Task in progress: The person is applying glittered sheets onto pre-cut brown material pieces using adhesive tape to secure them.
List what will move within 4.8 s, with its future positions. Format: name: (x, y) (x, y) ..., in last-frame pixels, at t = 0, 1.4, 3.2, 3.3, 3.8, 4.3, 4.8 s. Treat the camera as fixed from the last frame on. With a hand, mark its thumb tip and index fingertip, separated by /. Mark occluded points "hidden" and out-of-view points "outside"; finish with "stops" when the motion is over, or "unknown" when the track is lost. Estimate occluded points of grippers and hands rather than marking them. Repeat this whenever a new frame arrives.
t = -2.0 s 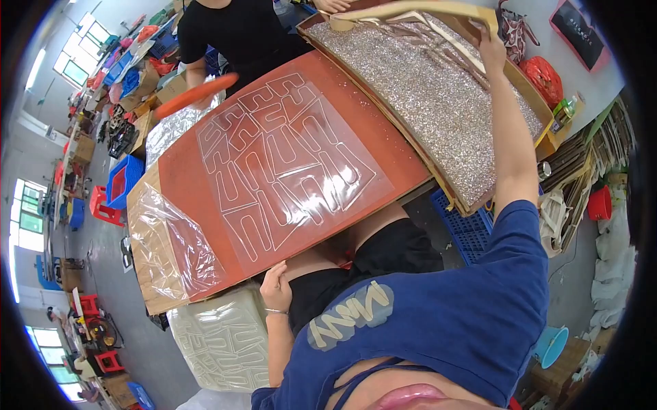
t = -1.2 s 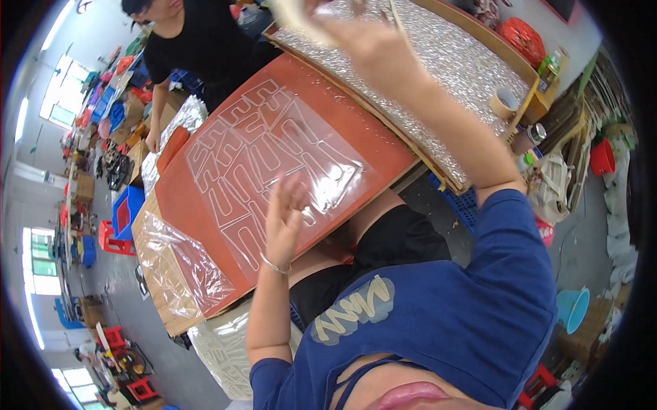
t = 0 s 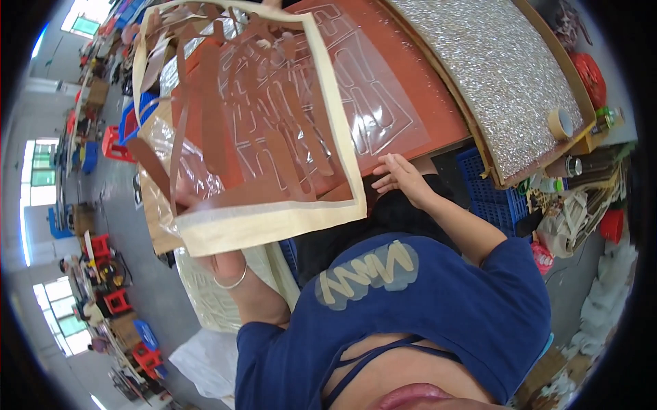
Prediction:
brown cut-out stencil with masking tape border: (246, 123) (307, 110) (313, 114) (313, 114) (314, 115) (310, 113) (305, 112)
left hand: (174, 222)/(178, 189) (254, 204)/(263, 204) (257, 201)/(264, 208) stops
right hand: (388, 157)/(378, 162) (434, 105)/(433, 96) (428, 116)/(423, 108) (428, 116)/(423, 109) (427, 117)/(423, 109) (426, 120)/(421, 112) (405, 123)/(396, 107)

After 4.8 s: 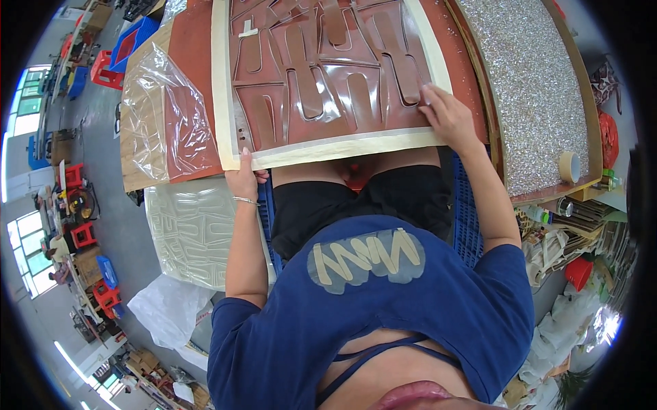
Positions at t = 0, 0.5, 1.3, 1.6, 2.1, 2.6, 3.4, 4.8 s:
right hand: (429, 107)/(426, 89) (424, 108)/(416, 95) (370, 112)/(375, 75) (357, 130)/(370, 86) (359, 129)/(360, 93) (361, 126)/(360, 93) (362, 122)/(361, 93) (327, 104)/(316, 95)

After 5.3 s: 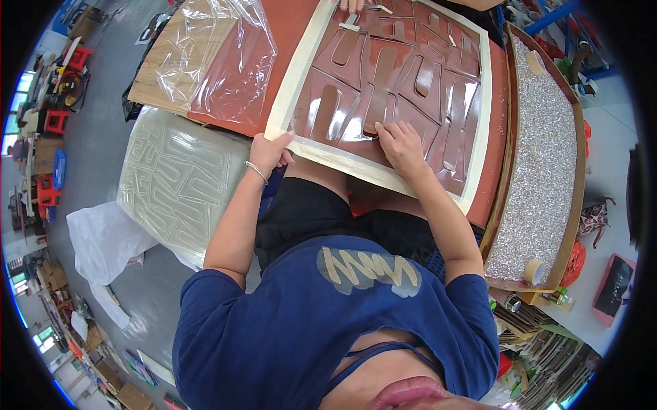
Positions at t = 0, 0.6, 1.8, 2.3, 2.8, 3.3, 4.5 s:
left hand: (292, 133)/(291, 146) (292, 132)/(292, 145) (334, 86)/(326, 72) (348, 77)/(324, 54) (338, 74)/(326, 55) (337, 74)/(324, 57) (325, 68)/(319, 58)
right hand: (384, 139)/(380, 125) (324, 156)/(331, 112) (309, 164)/(327, 115) (311, 161)/(329, 113) (429, 116)/(460, 95) (396, 85)/(417, 60) (353, 23)/outside

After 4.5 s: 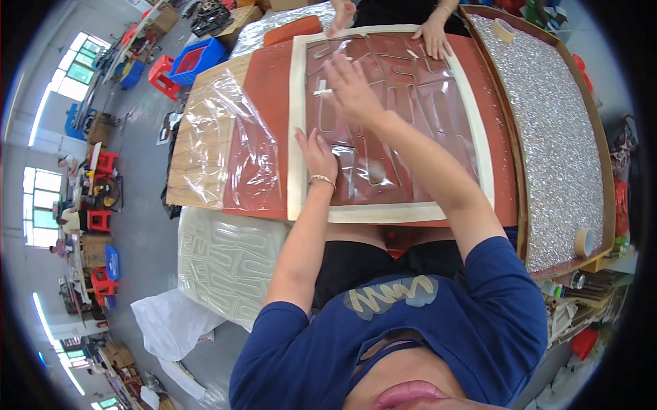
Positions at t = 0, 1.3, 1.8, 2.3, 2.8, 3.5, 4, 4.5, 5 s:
brown cut-out stencil with masking tape border: (385, 121) (389, 129) (399, 126) (432, 142) (524, 196) (559, 154) (485, 161) (446, 169) (439, 175)
clear plastic sheet with pattern outlines: (382, 127) (382, 127) (382, 127) (399, 126) (447, 147) (462, 98) (421, 145) (397, 158) (388, 161)
left hand: (321, 139)/(315, 131) (299, 202)/(281, 192) (292, 194)/(293, 189) (311, 196)/(312, 186) (440, 233)/(442, 202) (506, 243)/(510, 204) (447, 234)/(439, 195) (437, 249)/(440, 231) (427, 239)/(419, 220)
right hand: (324, 92)/(330, 61) (372, 207)/(375, 170) (322, 235)/(322, 196) (337, 216)/(333, 188) (460, 210)/(462, 191) (567, 173)/(559, 159) (542, 267)/(543, 272) (576, 225)/(588, 221) (581, 225)/(585, 230)

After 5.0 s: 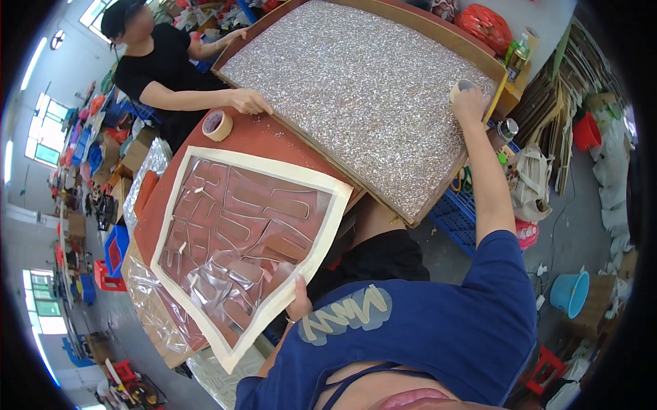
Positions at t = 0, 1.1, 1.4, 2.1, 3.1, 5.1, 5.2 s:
brown cut-out stencil with masking tape border: (241, 241) (237, 246) (230, 253) (228, 196) (319, 39) (337, 78) (337, 77)
clear plastic sheet with pattern outlines: (243, 243) (237, 248) (230, 254) (220, 199) (303, 47) (342, 94) (342, 93)
roll of beige masking tape: (463, 93) (465, 102) (462, 99) (463, 101) (473, 100) (388, 90) (375, 100)
left hand: (290, 279)/(282, 268) (245, 315)/(251, 308) (205, 317)/(205, 307) (162, 195)/(150, 182) (380, 73)/(386, 37) (365, 162)/(353, 121) (364, 164)/(352, 122)
right hand: (449, 98)/(460, 95) (437, 94)/(439, 86) (438, 100)/(441, 94) (427, 97)/(430, 92) (332, 154)/(327, 158) (396, 84)/(407, 71) (385, 98)/(395, 85)

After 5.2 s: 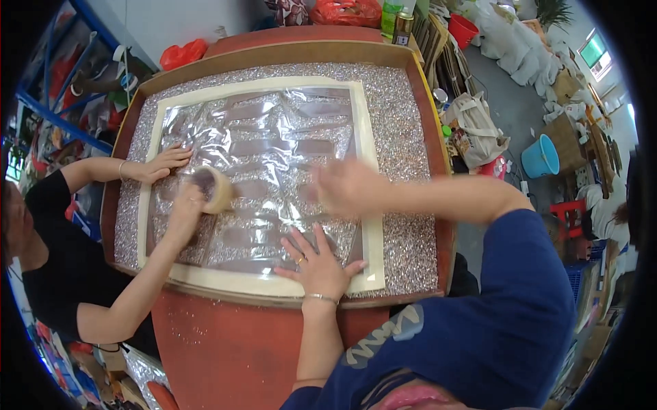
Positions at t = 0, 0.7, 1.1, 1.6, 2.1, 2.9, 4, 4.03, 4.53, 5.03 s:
brown cut-out stencil with masking tape border: (257, 182) (270, 176) (282, 178) (293, 175) (267, 204) hidden hidden hidden (259, 205) (267, 202)
clear plastic sheet with pattern outlines: (260, 182) (272, 176) (283, 180) (296, 176) (269, 205) hidden hidden hidden (262, 205) (270, 202)
roll of beige masking tape: (326, 187) (328, 109) (323, 98) (316, 87) (302, 96) (280, 111) (231, 165) (232, 178) (217, 202) (286, 185)
left hand: (365, 261)/(314, 223) (365, 265)/(316, 225) (344, 266)/(303, 221) (357, 269)/(311, 224) (367, 266)/(320, 224) unknown
right hand: (327, 168)/(325, 144) (324, 123)/(317, 99) (285, 169)/(269, 138) (289, 91)/(290, 61) (281, 91)/(278, 62) (276, 124)/(263, 95) (229, 159)/(212, 133) (233, 174)/(211, 149) (223, 201)/(192, 175) (297, 192)/(260, 176)

